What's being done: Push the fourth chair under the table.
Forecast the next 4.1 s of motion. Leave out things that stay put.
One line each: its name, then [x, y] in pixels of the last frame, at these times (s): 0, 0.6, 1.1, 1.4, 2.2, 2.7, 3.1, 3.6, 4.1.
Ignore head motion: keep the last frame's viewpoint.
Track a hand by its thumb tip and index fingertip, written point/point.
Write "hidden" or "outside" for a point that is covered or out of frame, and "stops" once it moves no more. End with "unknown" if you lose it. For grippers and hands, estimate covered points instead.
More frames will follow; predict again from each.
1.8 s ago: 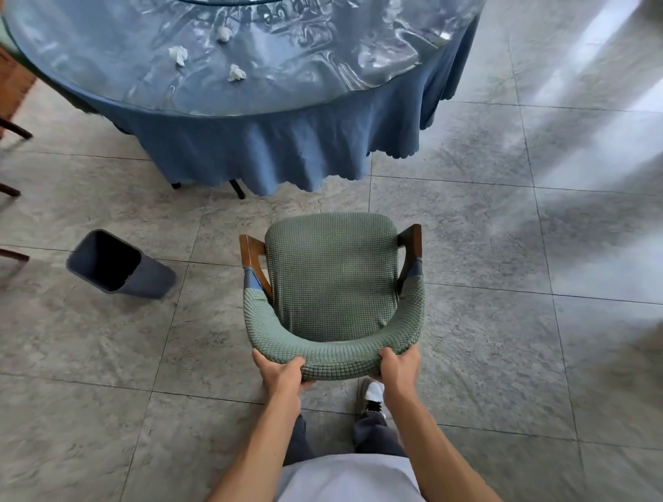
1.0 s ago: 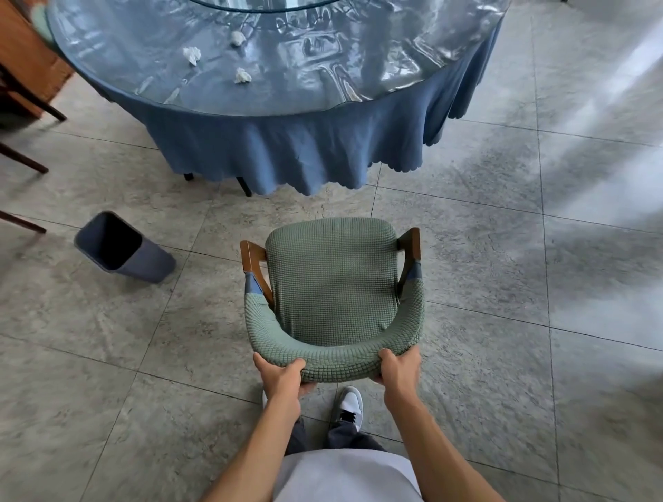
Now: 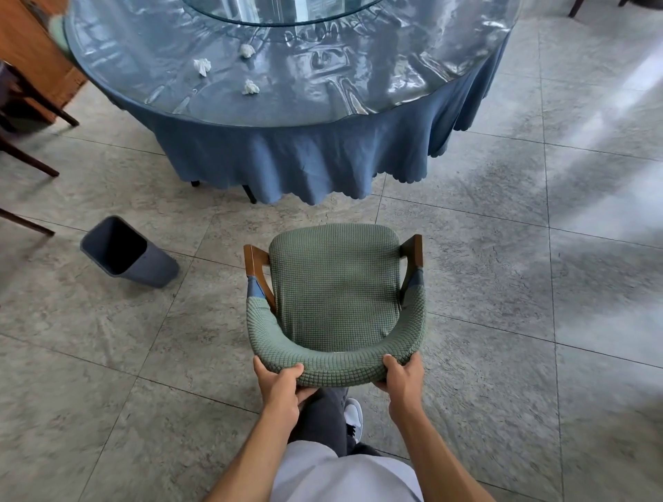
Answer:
green upholstered wooden armchair: [336, 304] [332, 261] [326, 228] [324, 215] [329, 184] [336, 164] [340, 158] [337, 152] [331, 143]
left hand: [304, 370]/[260, 352] [310, 319]/[268, 309] [304, 280]/[263, 273] [303, 266]/[264, 259] [310, 229]/[273, 225] [316, 201]/[283, 200] [318, 187]/[295, 184] [315, 174]/[290, 172] [308, 151]/[282, 153]
right hand: [388, 359]/[394, 355] [389, 302]/[393, 299] [379, 269]/[382, 268] [377, 253]/[380, 252] [378, 217]/[382, 213] [381, 185]/[384, 184] [382, 166]/[385, 166] [377, 149]/[380, 150] [368, 131]/[371, 133]

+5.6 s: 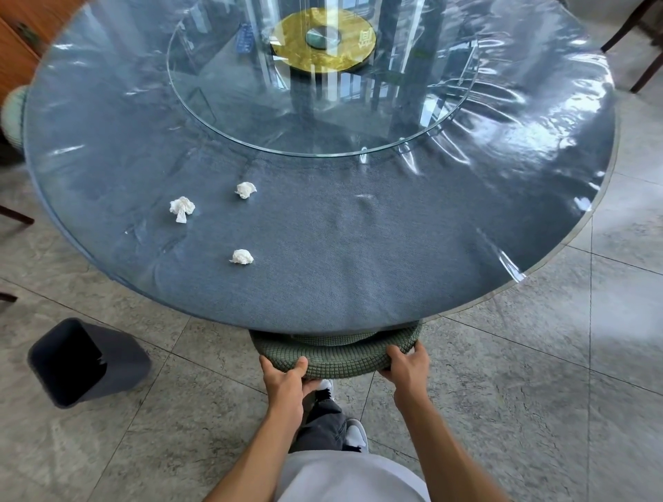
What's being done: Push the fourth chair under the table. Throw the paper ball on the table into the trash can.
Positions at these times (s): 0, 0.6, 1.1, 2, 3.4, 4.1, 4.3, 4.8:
green upholstered wooden armchair: [337, 357] [345, 348] [350, 347] [354, 347] [375, 323] stops
left hand: [305, 362]/[267, 350] [322, 351]/[291, 341] [327, 349]/[291, 343] [337, 348]/[287, 348] [303, 296]/[265, 263] [150, 279]/[110, 253] [134, 272]/[97, 247] [145, 228]/[113, 205]
right hand: [391, 350]/[394, 344] [404, 336]/[410, 329] [409, 332]/[412, 326] [408, 333]/[408, 331] [354, 262]/[359, 223] [205, 246]/[220, 209] [198, 251]/[206, 211] [207, 211]/[217, 180]

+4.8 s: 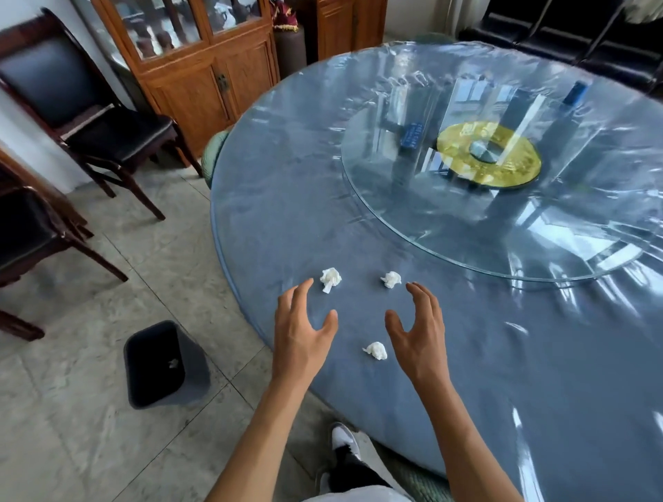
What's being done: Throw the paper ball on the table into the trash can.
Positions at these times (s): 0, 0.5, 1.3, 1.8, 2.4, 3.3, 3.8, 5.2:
crumpled white paper ball with a tail: [329, 278] [329, 278] [329, 278] [329, 278] [341, 280] [340, 267] [338, 249] [351, 262]
crumpled white paper ball: [391, 279] [391, 279] [391, 279] [391, 279] [389, 282] [388, 275] [383, 255] [365, 266]
left hand: [332, 312]/[310, 281] [330, 285]/[316, 260] [325, 276]/[321, 252] [327, 295]/[334, 263] [341, 291]/[341, 275] [344, 271]/[343, 263] [342, 250]/[337, 243] [364, 263]/[368, 260]
right hand: [390, 314]/[407, 286] [386, 284]/[399, 264] [379, 276]/[393, 263] [383, 281]/[395, 268] [392, 287]/[390, 276] [387, 275]/[388, 271] [383, 255]/[382, 250] [371, 264]/[372, 261]

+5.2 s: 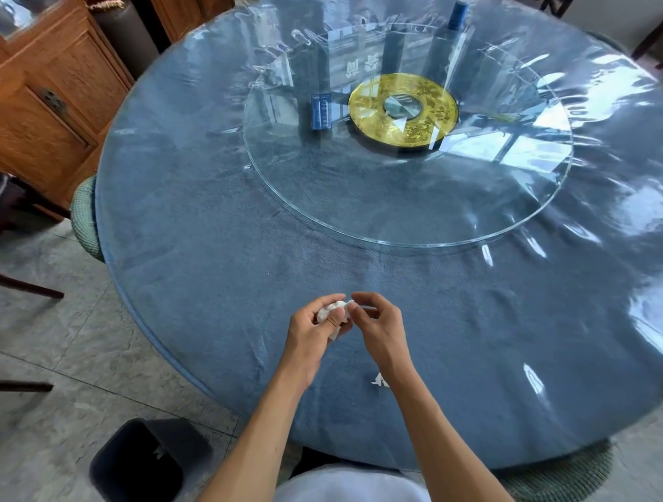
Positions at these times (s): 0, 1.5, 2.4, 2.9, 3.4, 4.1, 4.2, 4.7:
crumpled white paper ball with a tail: [327, 313] [321, 345] [279, 325] [197, 398] outside outside outside outside
crumpled white paper ball: [345, 308] [331, 339] [288, 314] [201, 385] outside outside outside outside
crumpled white paper ball: [380, 381] [386, 347] [337, 297] [249, 347] outside outside outside outside
left hand: [343, 308]/[345, 299] [332, 337]/[332, 330] [290, 311]/[281, 302] [204, 380]/[193, 372] outside outside outside outside
right hand: [349, 303]/[349, 298] [384, 344]/[383, 348] [336, 295]/[334, 289] [247, 344]/[244, 341] outside outside outside outside

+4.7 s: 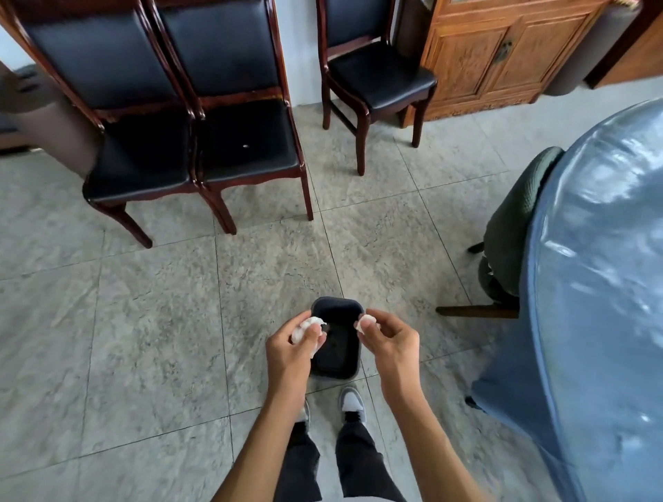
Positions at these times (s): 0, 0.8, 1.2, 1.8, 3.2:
crumpled white paper ball with a tail: [301, 332] [292, 345] [307, 349] [323, 352] [327, 344]
crumpled white paper ball: [313, 324] [302, 340] [314, 346] [327, 350] hidden
crumpled white paper ball: [365, 323] [339, 347] [338, 349] [343, 355] [331, 355]
left hand: [317, 324]/[312, 312] [304, 340]/[303, 331] [317, 347]/[314, 339] [329, 349]/[325, 343] [330, 354]/[324, 351]
right hand: [362, 318]/[363, 313] [336, 344]/[339, 340] [337, 346]/[339, 344] [341, 352]/[344, 350] [338, 356]/[341, 359]

